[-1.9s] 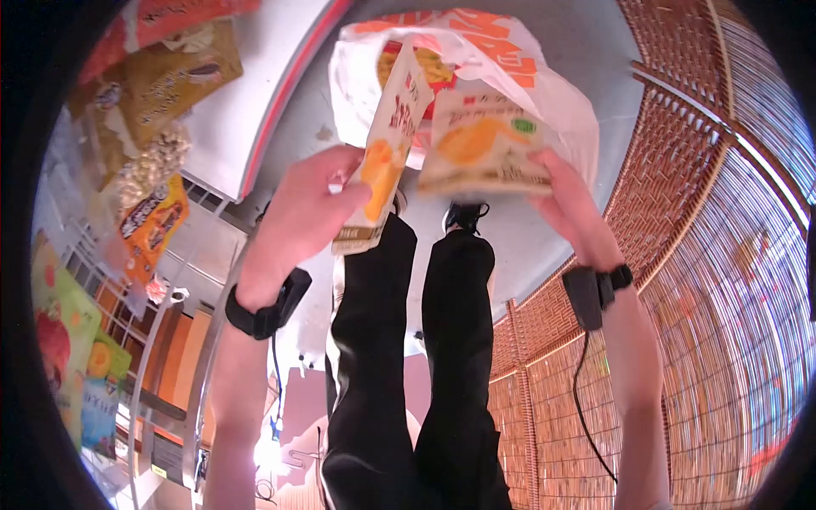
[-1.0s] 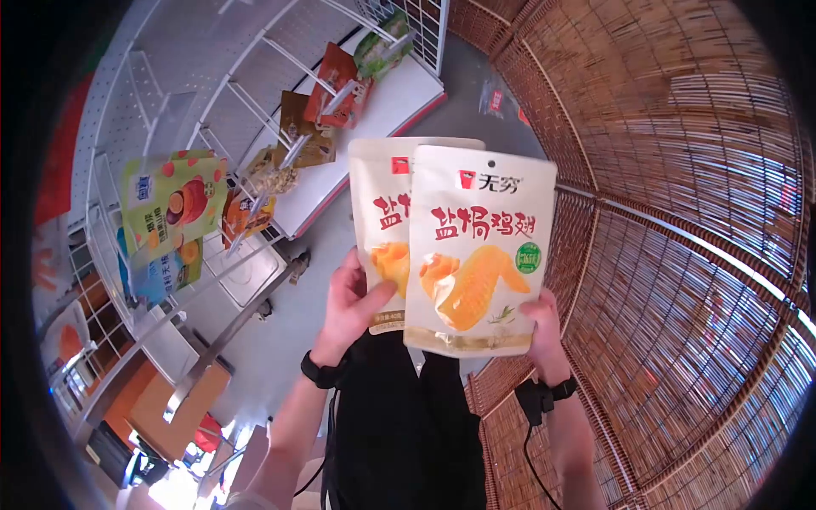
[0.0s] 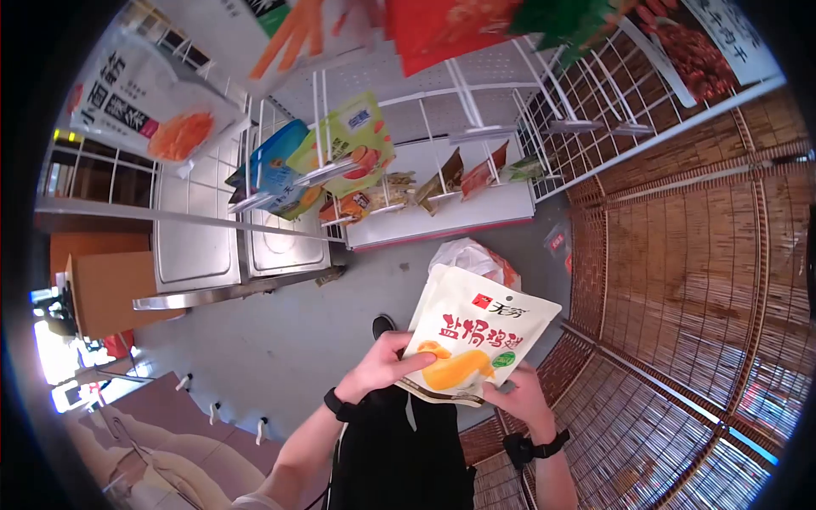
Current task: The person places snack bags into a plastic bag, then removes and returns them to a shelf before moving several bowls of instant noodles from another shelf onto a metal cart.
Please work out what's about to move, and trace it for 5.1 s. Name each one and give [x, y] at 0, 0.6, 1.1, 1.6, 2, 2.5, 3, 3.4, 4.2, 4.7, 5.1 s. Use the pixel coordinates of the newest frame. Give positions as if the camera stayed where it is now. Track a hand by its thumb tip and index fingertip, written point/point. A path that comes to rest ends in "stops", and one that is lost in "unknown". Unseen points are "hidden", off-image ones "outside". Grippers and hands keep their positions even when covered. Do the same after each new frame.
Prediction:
cream chicken wing snack pouch: [474, 334] [372, 333] [408, 221] [429, 146] [432, 138] [421, 132] [418, 124] [413, 116] stops
cream chicken wing snack pouch: [440, 394] [376, 374] [349, 302] [381, 315] [377, 317] [377, 322] [379, 322] [402, 290] [454, 152] [458, 154] [463, 144]
left hand: [432, 358]/[439, 348] [355, 350]/[355, 345] [330, 323]/[334, 316] [358, 332]/[362, 325] [357, 333]/[361, 326] [355, 336]/[360, 329] [354, 337]/[359, 329] [367, 306]/[374, 298] [362, 294]/[364, 287] [364, 325]/[367, 321] [359, 322]/[362, 317]
right hand: [485, 390]/[485, 368] [394, 317]/[407, 306] [442, 235]/[449, 229] [456, 148]/[454, 138] [472, 149]/[472, 141] [463, 129]/[472, 122] [453, 110]/[466, 96] [462, 185]/[484, 151] [460, 147]/[465, 126] [472, 144]/[481, 128] [476, 131]/[483, 122]

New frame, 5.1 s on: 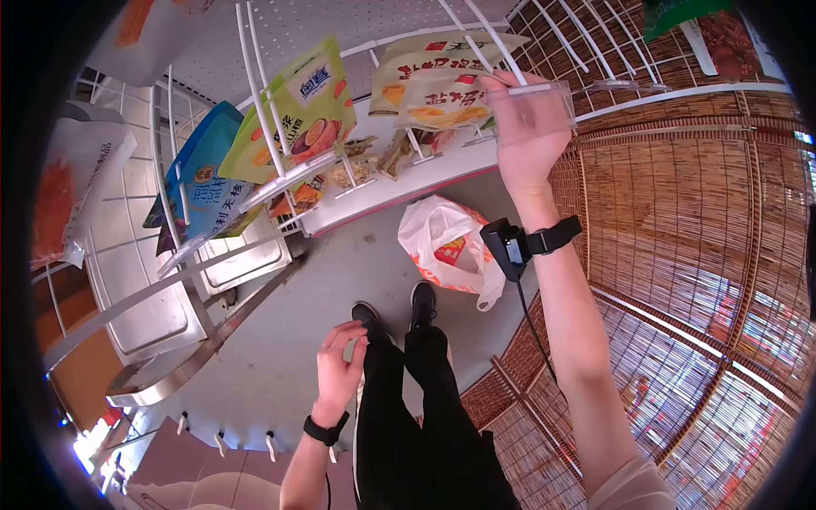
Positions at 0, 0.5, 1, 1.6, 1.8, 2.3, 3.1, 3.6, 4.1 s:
cream chicken wing snack pouch: [449, 99] [454, 93] [439, 73] [418, 78] stops
left hand: [360, 339]/[362, 332] [359, 356]/[359, 347] [347, 367]/[347, 361] [354, 384]/[352, 375] [372, 371]/[370, 361] [434, 274]/[436, 271] [443, 247]/[445, 237] [444, 237]/[454, 211] [451, 238]/[461, 208]
right hand: [490, 86]/[499, 75] [473, 78]/[490, 71] [458, 54]/[472, 32] [485, 279]/[487, 272] [489, 330]/[492, 325] [493, 306]/[492, 304] [464, 268]/[465, 261] [463, 254]/[470, 251] [450, 235]/[456, 237]

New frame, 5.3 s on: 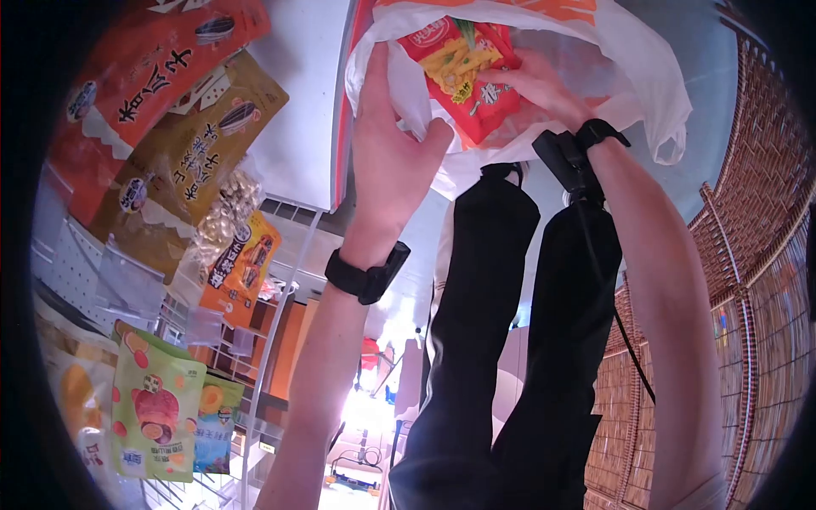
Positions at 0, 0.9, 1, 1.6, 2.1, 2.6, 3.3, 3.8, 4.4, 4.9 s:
white and orange plastic bag: [516, 89] [558, 67] [473, 52] stops
red onion stick snack bag: [462, 70] [649, 134] [661, 159] [682, 395] outside hidden outside outside hidden hidden
red onion stick snack bag: hidden [594, 145] [603, 166] [803, 309] outside outside outside outside outside outside
red onion stick snack bag: hidden [599, 188] [614, 231] hidden hidden outside hidden outside outside outside
left hand: [443, 122]/[385, 50] [432, 163]/[415, 116] [456, 176]/[418, 125] [656, 503]/[703, 359] outside outside outside outside outside outside
right hand: [478, 76]/[482, 61] [678, 161]/[659, 163] [692, 191]/[669, 190] [713, 445]/[732, 392] outside unknown

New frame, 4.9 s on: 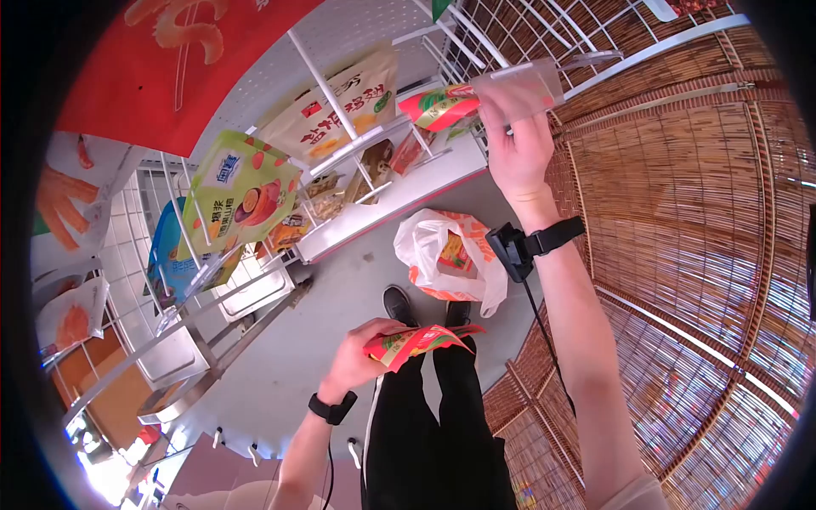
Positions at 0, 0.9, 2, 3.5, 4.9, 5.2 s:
red onion stick snack bag: [444, 106] [443, 90] [427, 49] stops
red onion stick snack bag: [414, 346] [413, 351] [424, 297] [472, 191] [439, 93] [445, 92]
red onion stick snack bag: [462, 331] [459, 338] [470, 314] [378, 263] [393, 296] [408, 291]
left hand: [405, 359]/[402, 329] [403, 365]/[399, 336] [427, 325]/[418, 294] [382, 289]/[358, 267] [393, 324]/[376, 306] [405, 320]/[391, 300]
right hand: [482, 103]/[484, 88] [466, 73]/[488, 67] [461, 263]/[460, 239] [511, 160]/[515, 146] [468, 70]/[483, 62] [473, 68]/[490, 57]

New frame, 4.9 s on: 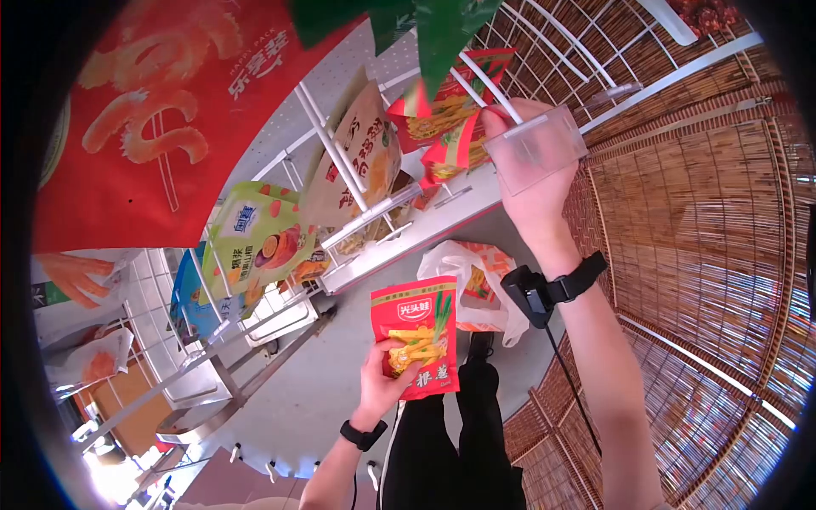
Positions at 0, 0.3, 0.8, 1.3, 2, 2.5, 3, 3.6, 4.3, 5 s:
white and orange plastic bag: [474, 283] [474, 283] [474, 283] [474, 283] [474, 283] [474, 283] [474, 283] [474, 283] [525, 291] [503, 293]
red onion stick snack bag: [456, 150] [463, 150] [465, 150] [451, 113] [451, 113] [451, 113] [451, 113] hidden hidden hidden
red onion stick snack bag: [416, 338] [429, 335] [435, 330] [445, 281] [467, 189] [468, 154] [455, 134] [416, 109] stops
left hand: [415, 364]/[398, 347] [426, 363]/[413, 344] [431, 360]/[421, 341] [433, 316]/[427, 296] [466, 229]/[463, 208] [443, 235]/[437, 211] [426, 294]/[423, 277] [425, 348]/[425, 335] [477, 325]/[475, 320] [467, 289]/[465, 283]
right hand: [486, 119]/[501, 110] [491, 118]/[508, 106] [488, 114]/[508, 100] [492, 131]/[520, 83] [497, 158]/[492, 139] [498, 132]/[502, 126] [480, 108]/[498, 102] [469, 84]/[528, 54] [525, 324]/[525, 321] [491, 296]/[503, 291]

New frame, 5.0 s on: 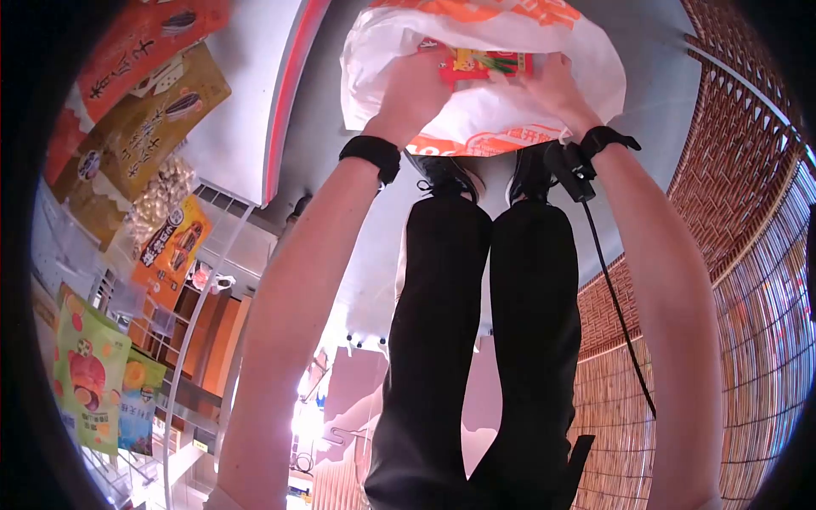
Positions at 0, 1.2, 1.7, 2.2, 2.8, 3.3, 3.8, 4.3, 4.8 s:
red onion stick snack bag: [491, 64] [496, 77] [635, 142] hidden hidden hidden hidden hidden hidden
red onion stick snack bag: hidden [472, 105] [486, 167] [431, 434] outside outside outside [257, 509] [262, 499]
left hand: [445, 77]/[438, 65] [452, 97]/[450, 87] [437, 170]/[442, 145] [345, 399]/[324, 395] unknown
right hand: [520, 68]/[546, 51] [510, 78]/[511, 89] [687, 205]/[670, 183] unknown

